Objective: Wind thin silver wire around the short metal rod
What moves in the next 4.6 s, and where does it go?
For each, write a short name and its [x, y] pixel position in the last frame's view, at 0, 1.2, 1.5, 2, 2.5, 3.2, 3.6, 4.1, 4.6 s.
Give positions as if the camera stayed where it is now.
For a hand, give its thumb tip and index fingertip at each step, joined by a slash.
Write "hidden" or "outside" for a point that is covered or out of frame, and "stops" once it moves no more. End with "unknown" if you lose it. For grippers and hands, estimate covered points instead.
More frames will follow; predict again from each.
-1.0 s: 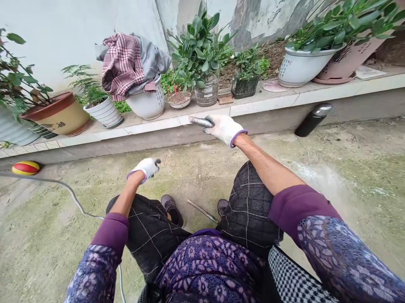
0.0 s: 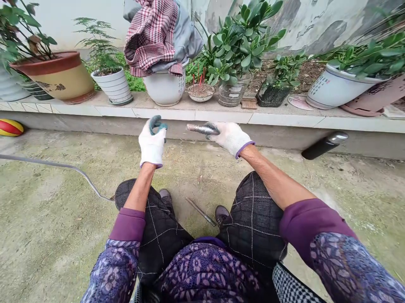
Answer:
short metal rod with wire coil: [204, 130] [201, 132] [196, 134] [204, 133] [210, 123] [193, 128] [189, 135] [193, 138] [196, 145]
thin silver wire: [197, 129] [193, 132] [188, 136] [182, 140] [205, 150] [188, 125] [184, 133] [185, 138] [189, 145]
left hand: [164, 127]/[161, 118] [175, 130]/[169, 119] [188, 145]/[185, 132] [178, 147]/[181, 148] [200, 186]/[203, 183] unknown
right hand: [208, 137]/[204, 130] [213, 139]/[209, 133] [209, 141]/[204, 134] [214, 139]/[213, 134] [212, 133]/[212, 132] [191, 139]/[195, 136] [197, 144]/[197, 139] [199, 145]/[199, 138] [199, 153]/[196, 148]

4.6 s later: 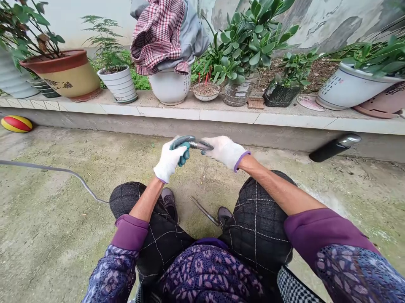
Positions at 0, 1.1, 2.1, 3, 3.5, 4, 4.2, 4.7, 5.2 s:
short metal rod with wire coil: [201, 145] [210, 132] [198, 152] [205, 142] [201, 159] [196, 152] [200, 143] [201, 142] [206, 173]
thin silver wire: [194, 145] [195, 137] hidden [199, 143] [190, 157] [188, 153] [194, 143] [197, 146] [199, 170]
left hand: [190, 148]/[193, 140] [193, 159]/[198, 154] [208, 154]/[214, 151] [195, 158]/[199, 156] [197, 159]/[198, 158] [194, 156]/[192, 159] [194, 155]/[197, 152] [196, 156]/[200, 155] [195, 163]/[197, 163]
right hand: [203, 153]/[200, 148] [207, 140]/[213, 142] [199, 157]/[200, 158] [205, 151]/[211, 152] [195, 161]/[200, 168] [203, 161]/[203, 154] [203, 152]/[204, 153] [207, 146]/[206, 152] [213, 176]/[217, 177]

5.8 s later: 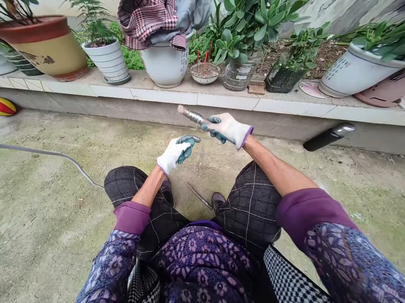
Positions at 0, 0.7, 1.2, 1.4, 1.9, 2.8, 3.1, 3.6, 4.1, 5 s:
short metal rod with wire coil: [199, 120] [203, 145] [199, 123] [197, 144] [206, 153] [199, 127] [202, 122] [199, 128] [203, 146] [193, 124]
thin silver wire: [196, 127] [198, 145] [193, 126] [191, 144] [198, 153] [195, 136] [193, 129] [192, 129] [197, 146] [186, 132]
left hand: [194, 144]/[200, 142] [190, 148]/[192, 150] [195, 145]/[199, 144] [192, 148]/[189, 149] [190, 151]/[191, 151] [193, 147]/[195, 147] [189, 144]/[188, 143] [189, 148]/[189, 149] [192, 151]/[192, 153] [185, 146]/[190, 143]
right hand: [201, 127]/[204, 130] [209, 149]/[211, 148] [201, 130]/[203, 131] [202, 150]/[205, 150] [213, 157]/[213, 155] [202, 133]/[206, 134] [202, 130]/[205, 131] [200, 137]/[201, 137] [206, 151]/[209, 148] [195, 132]/[197, 133]

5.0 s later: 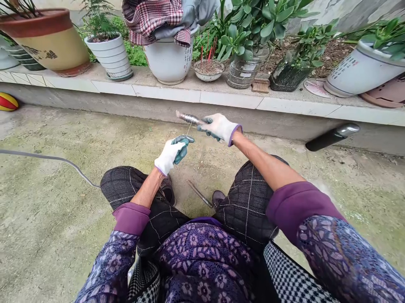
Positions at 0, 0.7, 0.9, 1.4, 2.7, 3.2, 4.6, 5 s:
short metal rod with wire coil: [196, 121] [203, 146] [200, 137] [198, 118] [214, 104] [222, 99] [209, 109] [199, 111]
thin silver wire: [189, 129] [197, 147] [194, 139] [189, 124] [200, 111] [192, 113] [202, 121] [190, 115]
left hand: [188, 143]/[193, 141] [189, 147]/[190, 149] [191, 144]/[193, 146] [190, 145]/[191, 144] [183, 140]/[184, 139] [176, 136]/[179, 132] [183, 159]/[180, 143] [193, 126]/[197, 124]
right hand: [197, 130]/[199, 130] [208, 151]/[210, 150] [202, 143]/[205, 142] [197, 126]/[199, 127] [211, 110]/[212, 113] [218, 105]/[218, 109] [208, 118]/[210, 118] [201, 122]/[204, 122]

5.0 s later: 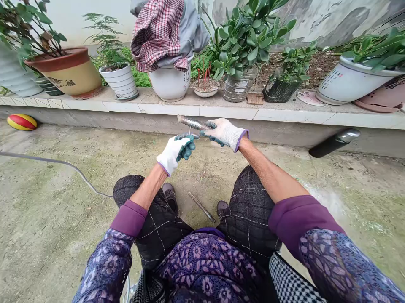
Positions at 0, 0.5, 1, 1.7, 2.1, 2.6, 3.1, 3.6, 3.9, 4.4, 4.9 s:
short metal rod with wire coil: [198, 125] [188, 129] [203, 149] [195, 128] [190, 153] [199, 157] [193, 126] [199, 159] [196, 146] [188, 138] [199, 162]
thin silver wire: [190, 130] [185, 133] [198, 150] [185, 136] [184, 153] [194, 158] [187, 132] [191, 160] [191, 148] [184, 140] [194, 163]
left hand: [193, 139]/[196, 137] [183, 147]/[188, 146] [192, 156]/[196, 156] [185, 150]/[189, 149] [185, 153]/[187, 154] [189, 158]/[192, 158] [186, 153]/[190, 152] [186, 156]/[188, 155] [190, 155]/[193, 155] [187, 152]/[190, 154] [189, 161]/[192, 162]
right hand: [201, 135]/[203, 135] [190, 136]/[190, 137] [209, 154]/[211, 154] [197, 135]/[199, 135] [194, 156]/[196, 155] [205, 161]/[206, 160] [194, 134]/[195, 133] [206, 164]/[208, 163] [202, 152]/[204, 151] [190, 147]/[191, 146] [207, 167]/[208, 165]

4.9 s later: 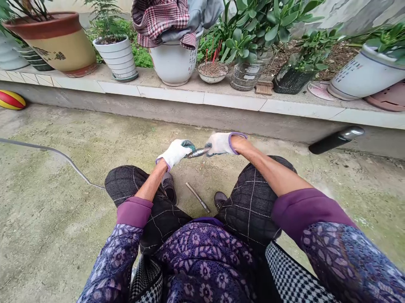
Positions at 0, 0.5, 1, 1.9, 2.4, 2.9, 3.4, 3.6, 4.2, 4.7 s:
short metal rod with wire coil: [202, 151] [195, 122] [201, 157] [196, 123] [205, 148] [189, 127] [182, 126] [188, 121] [201, 115] [208, 109]
thin silver wire: [197, 152] [189, 129] [195, 156] [189, 128] [198, 149] [181, 126] [177, 125] [183, 122] [189, 124] [194, 120]
left hand: [192, 150]/[194, 151] [189, 141]/[193, 140] [189, 144]/[191, 144] [190, 138]/[195, 136] [193, 145]/[193, 146] [184, 132]/[181, 134] [180, 130]/[176, 134] [180, 133]/[181, 133] [183, 137]/[188, 136] [186, 139]/[187, 136]
right hand: [209, 157]/[211, 155] [198, 131]/[200, 131] [209, 161]/[211, 160] [196, 131]/[198, 131] [212, 151]/[213, 150] [189, 136]/[192, 136] [186, 134]/[180, 123] [189, 129]/[184, 120] [201, 122]/[200, 119] [205, 117]/[204, 114]

